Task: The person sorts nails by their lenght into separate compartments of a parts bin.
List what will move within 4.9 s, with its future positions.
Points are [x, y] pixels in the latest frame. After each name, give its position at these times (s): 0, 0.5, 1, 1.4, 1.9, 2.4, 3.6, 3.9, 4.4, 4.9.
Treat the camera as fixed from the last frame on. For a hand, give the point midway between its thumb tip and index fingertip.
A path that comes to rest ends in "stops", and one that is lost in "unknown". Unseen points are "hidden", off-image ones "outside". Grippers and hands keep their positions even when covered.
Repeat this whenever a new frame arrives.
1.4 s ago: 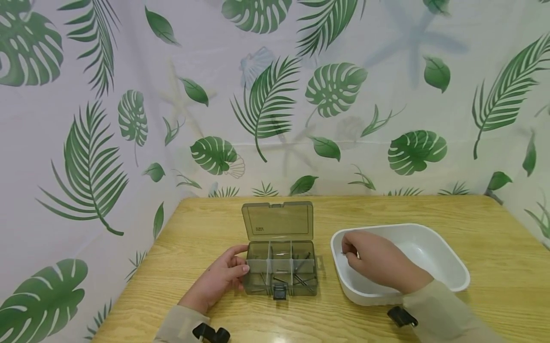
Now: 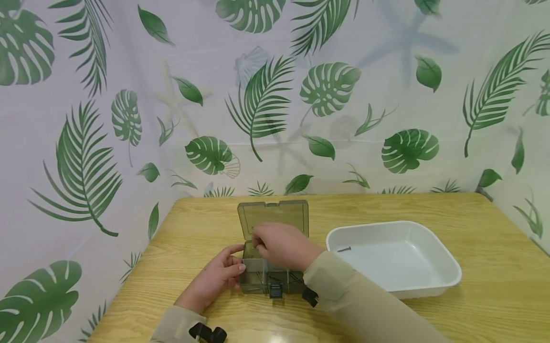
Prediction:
small dark nail: [345, 250] [345, 250] [345, 250] [345, 250] [345, 250] [344, 257] [354, 266] [355, 267] [342, 252] [299, 249]
right hand: [267, 240] [276, 239] [306, 239] [335, 241] [347, 250] [348, 257] [355, 259] [357, 260] [344, 246] [306, 244]

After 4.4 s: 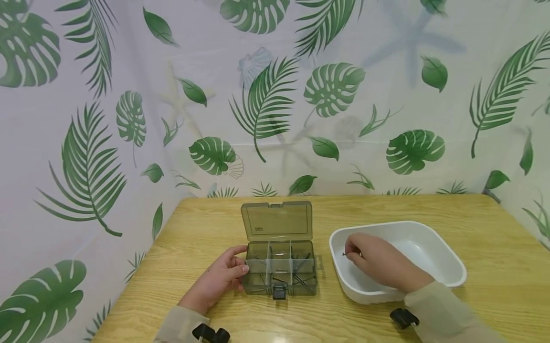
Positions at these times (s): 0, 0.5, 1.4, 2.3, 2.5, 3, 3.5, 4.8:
small dark nail: [346, 254] [302, 251] hidden hidden hidden hidden hidden hidden
right hand: [348, 248] [310, 246] [271, 241] [316, 219] [314, 209] [309, 214] [303, 251] [290, 260]

